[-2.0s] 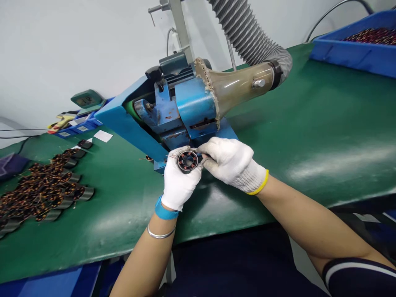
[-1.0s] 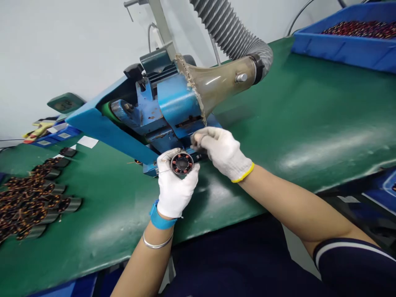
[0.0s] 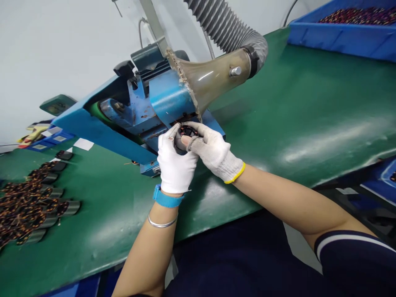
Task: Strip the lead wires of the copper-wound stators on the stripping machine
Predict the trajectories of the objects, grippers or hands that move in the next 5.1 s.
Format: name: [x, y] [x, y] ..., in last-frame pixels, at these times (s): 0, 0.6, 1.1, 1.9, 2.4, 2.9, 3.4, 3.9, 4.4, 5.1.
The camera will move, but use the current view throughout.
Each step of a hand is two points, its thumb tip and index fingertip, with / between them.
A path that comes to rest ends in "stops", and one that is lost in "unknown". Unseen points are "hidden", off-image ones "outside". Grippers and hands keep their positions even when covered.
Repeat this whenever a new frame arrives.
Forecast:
copper-wound stator: [186, 138] [186, 136] [168, 160] [167, 161] [179, 161] [180, 162] [182, 153] [182, 139] [183, 136] [179, 163]
left hand: [193, 143]/[178, 125] [196, 141]/[179, 126] [186, 164]/[169, 146] [186, 164]/[164, 149] [191, 163]/[174, 152] [191, 163]/[172, 154] [188, 155]/[170, 147] [184, 146]/[171, 130] [184, 141]/[173, 126] [192, 163]/[171, 155]
right hand: [179, 138]/[180, 125] [180, 138]/[180, 125] [175, 169]/[172, 136] [186, 156]/[173, 140] [181, 147]/[180, 148] [190, 133]/[190, 138] [167, 168]/[174, 138] [168, 144]/[173, 134] [169, 138]/[174, 131] [170, 178]/[173, 149]

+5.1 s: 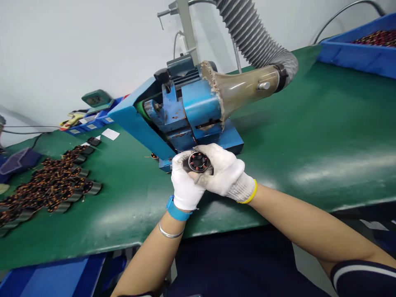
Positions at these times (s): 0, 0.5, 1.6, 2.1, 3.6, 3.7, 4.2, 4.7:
copper-wound stator: [198, 163] [182, 162] [97, 191] stops
copper-wound stator: hidden [155, 157] [155, 157] [155, 157] [198, 160] [200, 155] [205, 133] [213, 131]
left hand: [210, 165]/[192, 154] [193, 160]/[174, 157] [118, 193]/[102, 201] [162, 163]/[149, 152] [201, 181]/[181, 152] [214, 173]/[199, 152] [221, 140]/[206, 150] [226, 139]/[212, 147]
right hand: [190, 175]/[194, 149] [198, 171]/[200, 168] [192, 191]/[190, 188] [187, 194]/[185, 192] [192, 174]/[194, 149] [194, 166]/[199, 144] [201, 138]/[208, 126] [203, 136]/[215, 125]

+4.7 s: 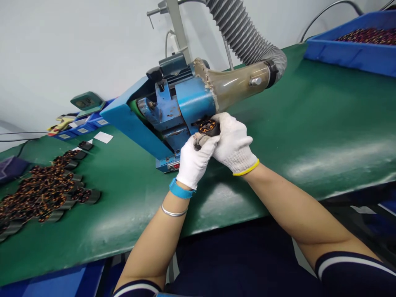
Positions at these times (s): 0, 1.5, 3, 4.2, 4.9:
copper-wound stator: [209, 129] [193, 164] [195, 141] [187, 155] [188, 159]
left hand: [222, 135]/[209, 143] [195, 171]/[193, 154] [200, 149]/[193, 129] [198, 157]/[183, 142] [202, 160]/[187, 146]
right hand: [199, 134]/[209, 122] [199, 175]/[186, 168] [190, 143]/[195, 129] [199, 167]/[190, 142] [198, 155]/[199, 155]

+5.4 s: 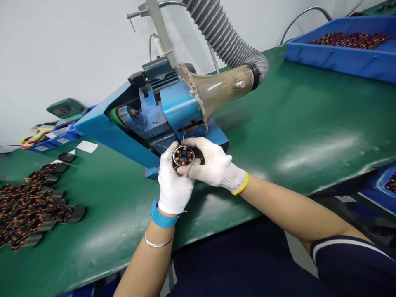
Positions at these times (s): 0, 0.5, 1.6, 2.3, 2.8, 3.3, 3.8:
copper-wound stator: [184, 157] [194, 141] [176, 159] [178, 164] [170, 163] [175, 164] [181, 168]
left hand: [197, 162]/[176, 143] [196, 149]/[184, 130] [195, 165]/[177, 148] [189, 167]/[178, 151] [185, 163]/[168, 149] [189, 165]/[172, 151] [191, 170]/[178, 155]
right hand: [178, 172]/[181, 143] [187, 146]/[186, 133] [179, 179]/[178, 149] [197, 144]/[194, 133] [189, 159]/[187, 134] [195, 150]/[192, 128] [199, 138]/[200, 141]

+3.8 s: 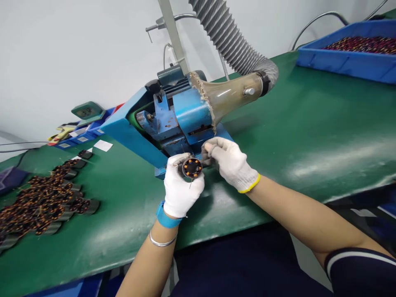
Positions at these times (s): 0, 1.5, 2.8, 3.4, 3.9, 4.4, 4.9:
copper-wound stator: [191, 168] [195, 145] [90, 197] stops
copper-wound stator: hidden hidden [145, 158] [145, 158] [139, 162] [174, 188] [208, 141]
left hand: [198, 172]/[186, 156] [202, 147]/[193, 136] [114, 202]/[82, 223] [143, 179]/[124, 183] [154, 160]/[148, 154] [193, 191]/[179, 172] [211, 152]/[199, 144]
right hand: [208, 141]/[209, 145] [195, 143]/[197, 134] [183, 200]/[181, 188] [179, 211]/[176, 197] [184, 201]/[181, 192] [181, 195]/[176, 169] [194, 146]/[198, 137]

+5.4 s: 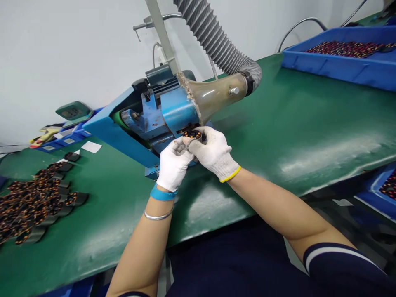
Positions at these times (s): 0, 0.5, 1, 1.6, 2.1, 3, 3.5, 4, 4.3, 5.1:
copper-wound stator: [194, 136] [177, 161] [168, 163] [170, 165] [173, 164] [187, 145] [193, 141] [185, 155] [167, 161] [165, 162]
left hand: [202, 146]/[193, 139] [198, 169]/[179, 151] [190, 166]/[176, 150] [188, 167]/[173, 154] [186, 166]/[171, 152] [188, 152]/[175, 140] [193, 146]/[181, 135] [196, 160]/[180, 144] [186, 167]/[172, 151] [182, 165]/[164, 152]
right hand: [186, 139]/[190, 132] [177, 174]/[176, 150] [186, 158]/[179, 153] [190, 159]/[182, 149] [185, 156]/[180, 156] [174, 148]/[179, 136] [179, 142]/[184, 133] [175, 162]/[180, 143] [176, 179]/[174, 151] [181, 157]/[180, 151]

